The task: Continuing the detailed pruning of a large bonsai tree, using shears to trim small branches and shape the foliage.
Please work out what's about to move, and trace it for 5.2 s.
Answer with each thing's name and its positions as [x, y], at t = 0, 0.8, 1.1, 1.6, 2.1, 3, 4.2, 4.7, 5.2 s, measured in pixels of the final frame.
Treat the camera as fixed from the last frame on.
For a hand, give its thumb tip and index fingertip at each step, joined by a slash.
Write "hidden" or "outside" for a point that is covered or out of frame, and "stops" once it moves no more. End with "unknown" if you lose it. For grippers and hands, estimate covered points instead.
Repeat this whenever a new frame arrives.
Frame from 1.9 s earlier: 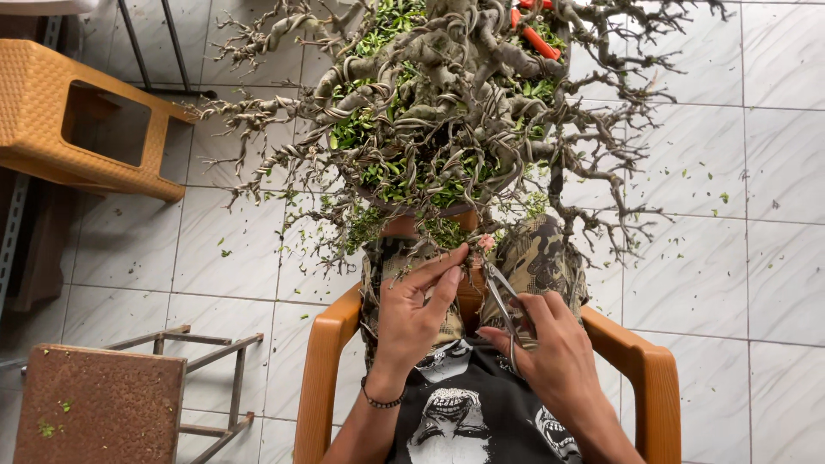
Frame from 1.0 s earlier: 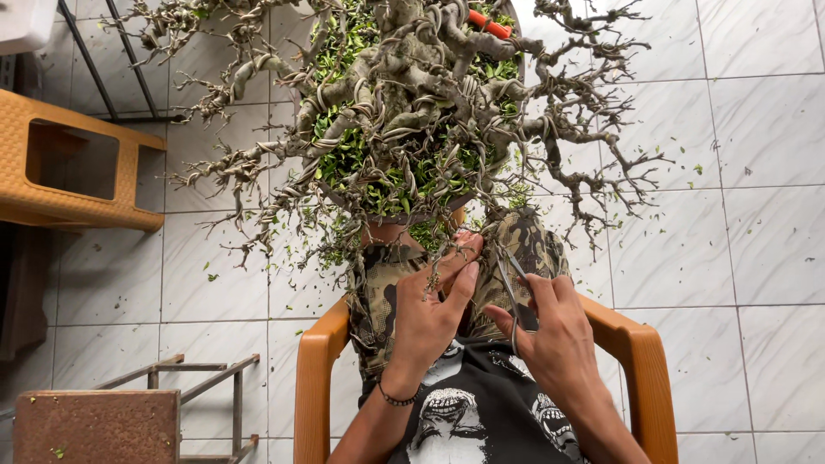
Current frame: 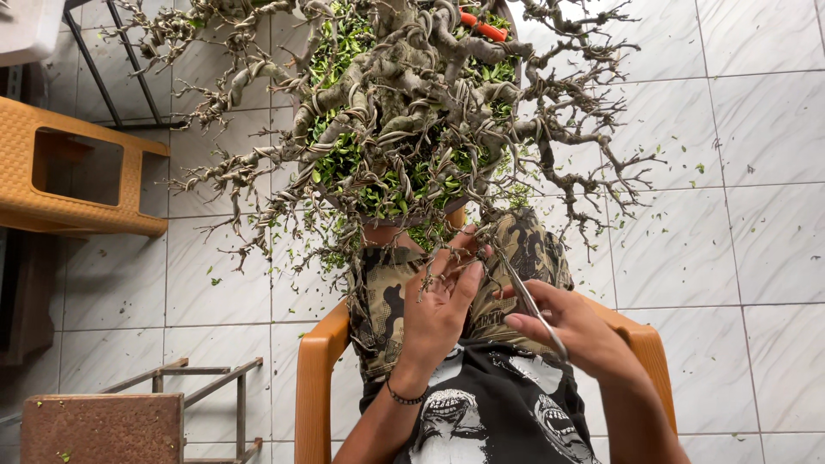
long steel bonsai shears: [527, 298] [567, 325] [597, 348] [555, 232] [545, 230] [558, 231] [581, 251] [582, 244] [592, 259]
left hand: [479, 266]/[477, 233] [461, 257]/[473, 229] [460, 258]/[473, 232] [462, 264]/[477, 248] [461, 262]/[477, 248] [497, 324]/[455, 271] [571, 248]/[558, 209] [587, 256]/[560, 211] [592, 245]/[582, 220]
right hand: [506, 322]/[499, 302] [561, 362]/[563, 295] [619, 400]/[600, 331] [623, 225]/[556, 220] [605, 204]/[542, 208] [596, 232]/[557, 231] [658, 299]/[661, 234] [723, 254]/[671, 240] [725, 284]/[679, 273]

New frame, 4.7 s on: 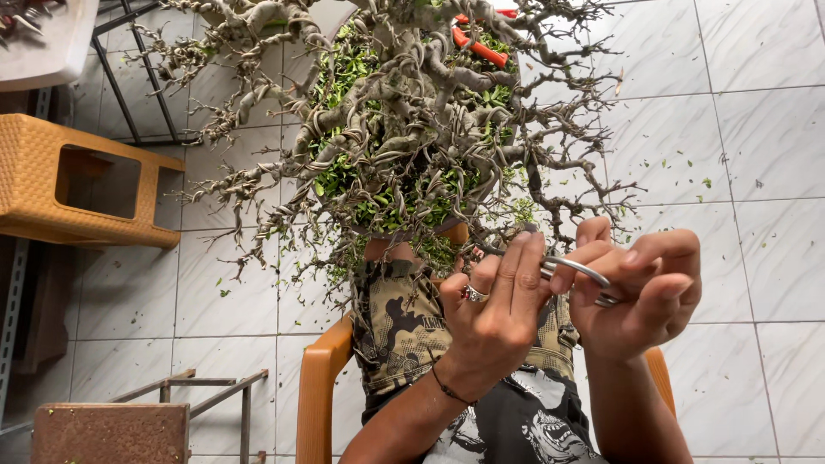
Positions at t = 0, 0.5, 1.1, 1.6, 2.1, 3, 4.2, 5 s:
long steel bonsai shears: [554, 267] [565, 282] [686, 343] [561, 274] [554, 263] [564, 274] [544, 245] [584, 357]
left hand: [561, 278]/[536, 235] [566, 269]/[557, 244] [434, 336]/[446, 338] [435, 279]/[459, 261] [445, 280]/[461, 257] [439, 279]/[450, 253] [449, 262]/[462, 249] [456, 258]/[456, 263]
right hand: [679, 283]/[638, 267] [685, 312]/[645, 299] [806, 434]/[784, 444] [617, 305]/[694, 243] [602, 301]/[680, 217] [673, 318]/[656, 294] [698, 291]/[599, 245] [652, 462]/[673, 453]

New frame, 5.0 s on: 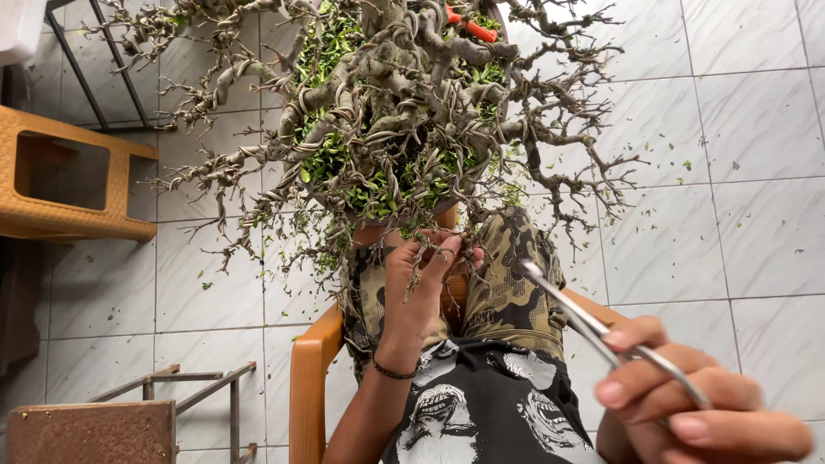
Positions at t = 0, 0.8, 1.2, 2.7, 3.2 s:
long steel bonsai shears: [599, 335] [479, 311] [460, 308] [525, 213] [535, 204]
right hand: [675, 438]/[696, 428] [482, 426]/[491, 394] [454, 427]/[440, 381] [579, 247]/[586, 186] [581, 209]/[607, 155]

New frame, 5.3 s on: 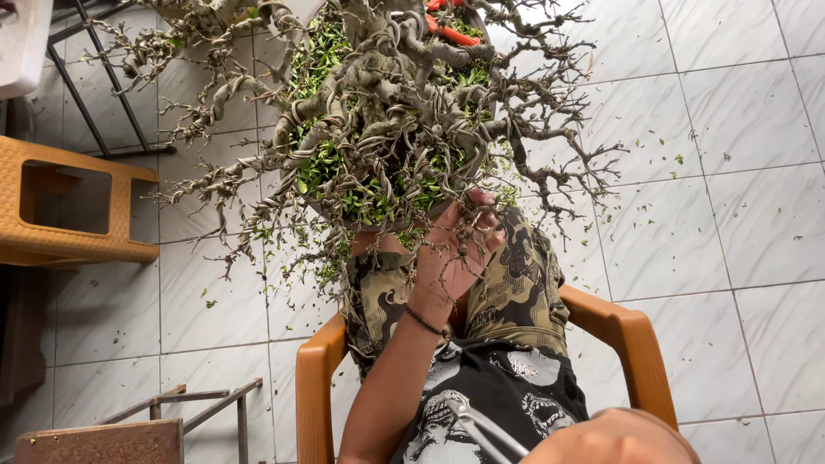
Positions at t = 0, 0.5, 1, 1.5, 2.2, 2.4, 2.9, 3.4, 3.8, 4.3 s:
long steel bonsai shears: hidden [475, 451] [508, 413] [541, 375] [527, 322] [527, 307] [510, 261] [508, 242] [507, 256] [513, 248]
left hand: [459, 207]/[476, 196] [449, 214]/[479, 200] [458, 212]/[475, 199] [498, 299]/[498, 312] [541, 299]/[546, 291] [553, 305]/[539, 262] [438, 331]/[438, 314] [429, 287]/[419, 272] [423, 283]/[418, 267] [418, 285]/[415, 269]

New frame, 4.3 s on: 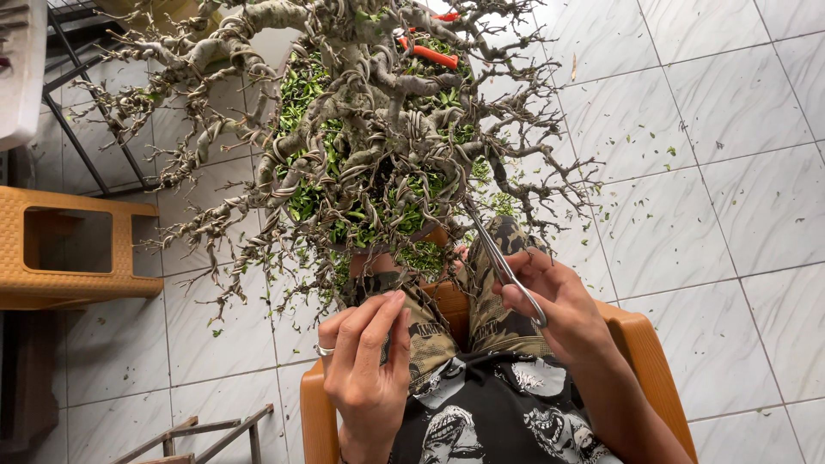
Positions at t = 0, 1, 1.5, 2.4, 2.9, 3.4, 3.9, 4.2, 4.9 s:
long steel bonsai shears: [501, 263] [480, 268] [478, 266] [510, 268] [509, 262] [543, 263] [483, 291] [471, 268] [466, 265]
right hand: [509, 292]/[505, 269] [475, 308]/[500, 277] [477, 305]/[498, 275] [495, 311]/[531, 276] [495, 303]/[531, 274] [517, 305]/[552, 276] [489, 316]/[488, 306] [471, 311]/[501, 297] [466, 309]/[494, 289]

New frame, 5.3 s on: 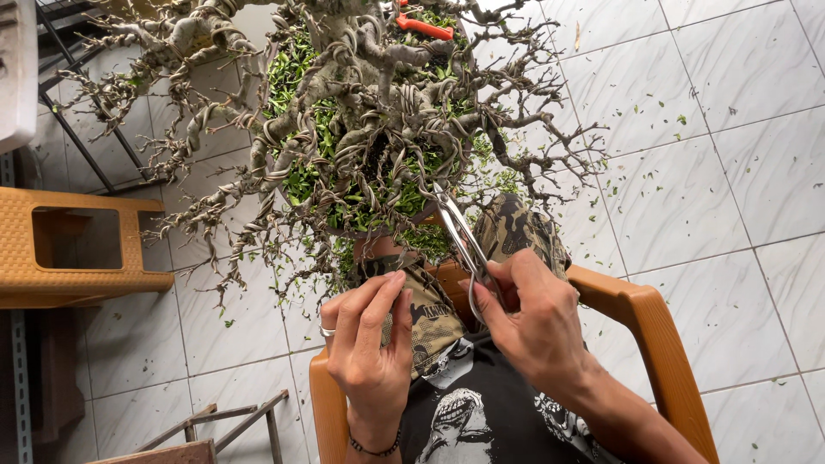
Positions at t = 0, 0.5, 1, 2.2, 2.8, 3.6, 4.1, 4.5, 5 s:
long steel bonsai shears: [463, 242] [501, 242] [504, 242] [519, 240] [483, 290] [464, 263] [466, 261] [495, 271] [531, 249]
right hand: [471, 291]/[494, 280] [499, 281]/[522, 256] [508, 282]/[529, 256] [524, 285]/[544, 257] [488, 317]/[479, 302] [464, 308]/[483, 260] [477, 309]/[486, 274] [496, 317]/[511, 270] [554, 289]/[554, 226]

